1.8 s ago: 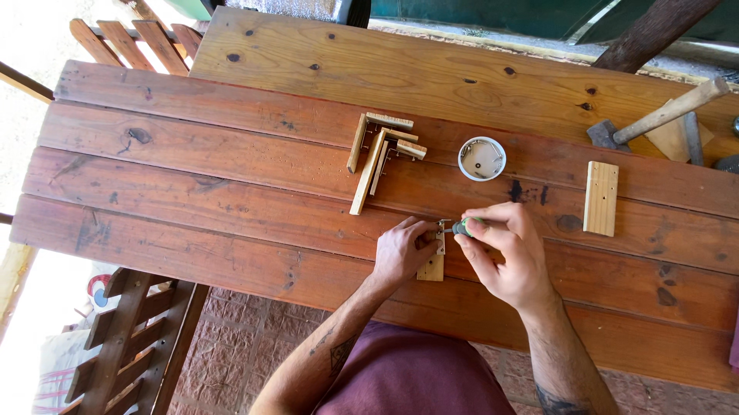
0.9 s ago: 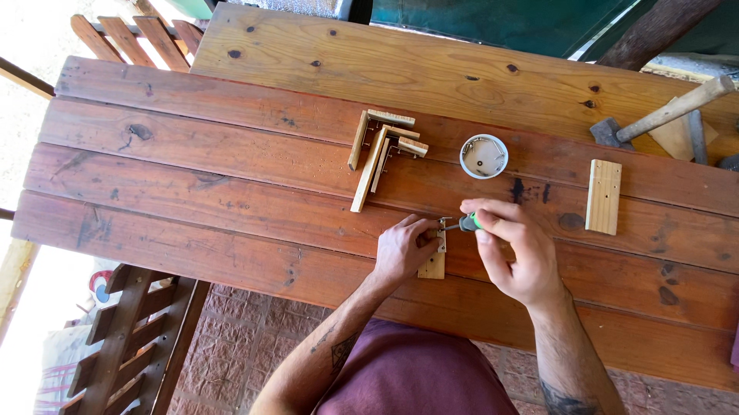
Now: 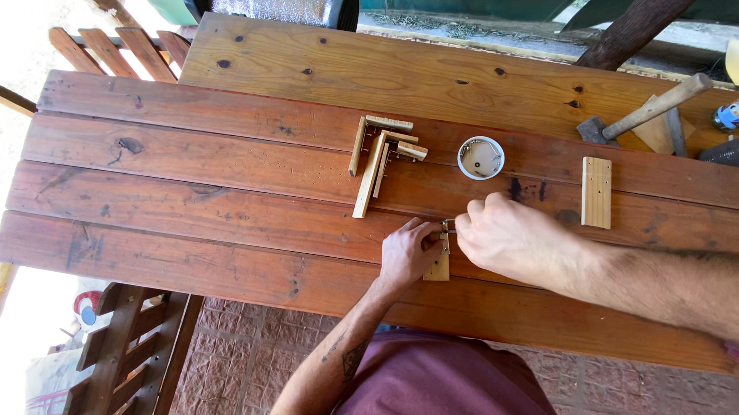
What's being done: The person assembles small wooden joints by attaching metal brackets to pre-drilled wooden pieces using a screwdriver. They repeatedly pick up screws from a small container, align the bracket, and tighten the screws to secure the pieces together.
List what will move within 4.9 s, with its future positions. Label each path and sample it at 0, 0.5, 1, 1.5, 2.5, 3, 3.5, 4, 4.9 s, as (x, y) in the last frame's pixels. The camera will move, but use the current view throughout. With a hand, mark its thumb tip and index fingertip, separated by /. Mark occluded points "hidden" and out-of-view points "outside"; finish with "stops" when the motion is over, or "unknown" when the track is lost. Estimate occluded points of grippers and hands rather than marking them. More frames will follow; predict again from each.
screwdriver with green and black handle: (455, 232) (455, 227) (462, 219) (461, 225) (477, 224) (458, 224) (469, 227) (471, 224) (468, 234)
right hand: (498, 235)/(494, 240) (492, 234)/(498, 246) (482, 219)/(486, 233) (494, 232)/(493, 241) (490, 229)/(491, 232) (490, 231)/(499, 237) (516, 225)/(505, 240) (482, 225)/(497, 231) (508, 242)/(506, 254)

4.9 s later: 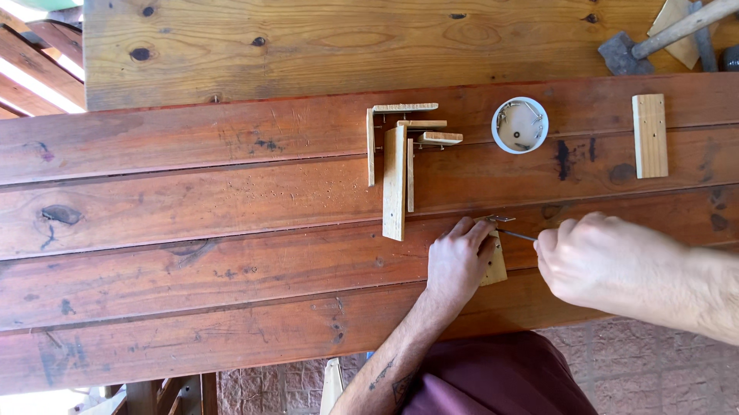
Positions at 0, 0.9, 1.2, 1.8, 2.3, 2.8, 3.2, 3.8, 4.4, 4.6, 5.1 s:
screwdriver with green and black handle: (527, 237) (568, 274) (536, 263) (522, 235) (555, 265) (520, 246) (513, 233) (570, 261) outside (726, 242) outside
small drilled wooden piece with bracket: (494, 258) (497, 259) (496, 260) (493, 258) (494, 261) (494, 258) (491, 257) (497, 255) (500, 249) (494, 244) (488, 241)
left hand: (489, 236)/(491, 225) (489, 237)/(496, 220) (490, 239)/(488, 229) (487, 236)/(492, 227) (488, 238)/(495, 225) (488, 237)/(489, 229) (488, 236)/(491, 226) (493, 227)/(497, 219) (497, 221)/(499, 214) (497, 223)/(493, 208) (489, 225)/(490, 208)
right hand: (583, 244)/(581, 258) (591, 262)/(581, 248) (582, 249)/(589, 254) (561, 246)/(540, 243) (583, 257)/(578, 240) (575, 264)/(577, 261) (587, 254)/(561, 248) (575, 248)/(562, 237) (648, 238)/(639, 226) (626, 219)/(622, 202) (595, 189)/(594, 180)

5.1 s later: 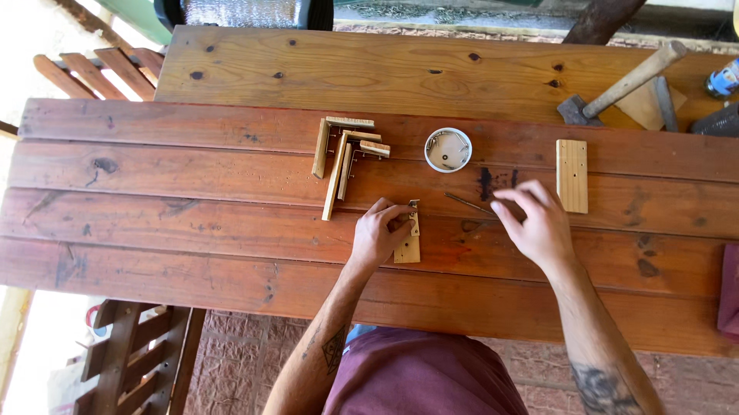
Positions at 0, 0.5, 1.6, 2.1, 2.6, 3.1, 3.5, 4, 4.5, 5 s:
screwdriver with green and black handle: (490, 211) (504, 239) (504, 239) (504, 239) (504, 239) (507, 224) (455, 229) (388, 246) (391, 246) (307, 282)
left hand: (410, 225)/(412, 210) (410, 225)/(411, 211) (412, 224)/(413, 210) (411, 229)/(407, 209) (417, 235)/(414, 227) stops
right hand: (496, 205)/(496, 197) (465, 147)/(466, 145) (430, 225)/(422, 223) (418, 231)/(418, 228) (419, 232)/(423, 230) (531, 238)/(530, 217) (494, 220)/(507, 185) (442, 224)/(455, 194) (438, 222)/(454, 198) (422, 241)/(403, 220)

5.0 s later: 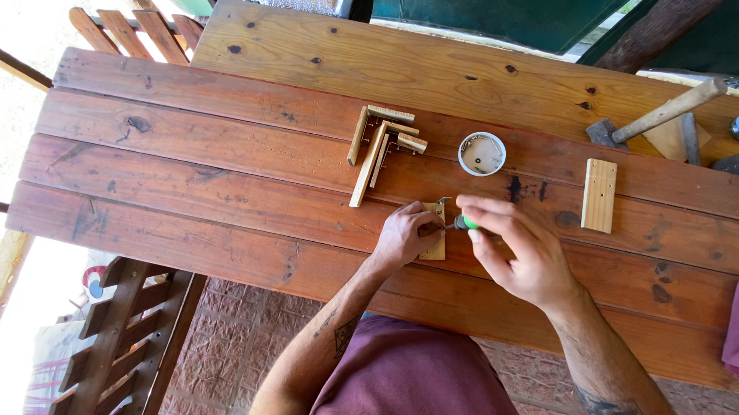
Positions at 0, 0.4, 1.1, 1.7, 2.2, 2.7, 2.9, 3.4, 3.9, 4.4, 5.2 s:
screwdriver with green and black handle: (462, 222) (468, 228) (462, 210) (461, 215) (458, 222) (442, 211) (445, 206) (442, 204) (434, 201) (436, 202) (449, 201)
small metal screw: (442, 227) (444, 228) (439, 218) (435, 222) (435, 226) (438, 219) stops
left hand: (442, 233)/(439, 225) (442, 234)/(440, 225) (423, 260)/(441, 223) (430, 265)/(443, 219) (427, 265)/(441, 222) (431, 255)/(444, 217) stops
right hand: (473, 230)/(458, 207) (457, 233)/(470, 221) (464, 237)/(457, 215) (468, 232)/(475, 212) (514, 222)/(503, 228) (486, 232)/(492, 247) (494, 225)/(496, 240) (483, 234)/(476, 232) (473, 224)/(481, 234) (488, 228)/(484, 228) (480, 210)/(484, 222)

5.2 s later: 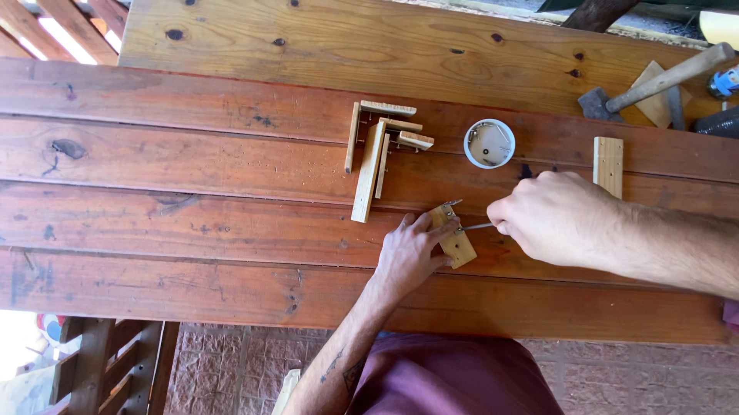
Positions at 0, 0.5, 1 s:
right hand: (509, 221)/(513, 233) (529, 231)/(502, 244) (525, 229)/(528, 252)

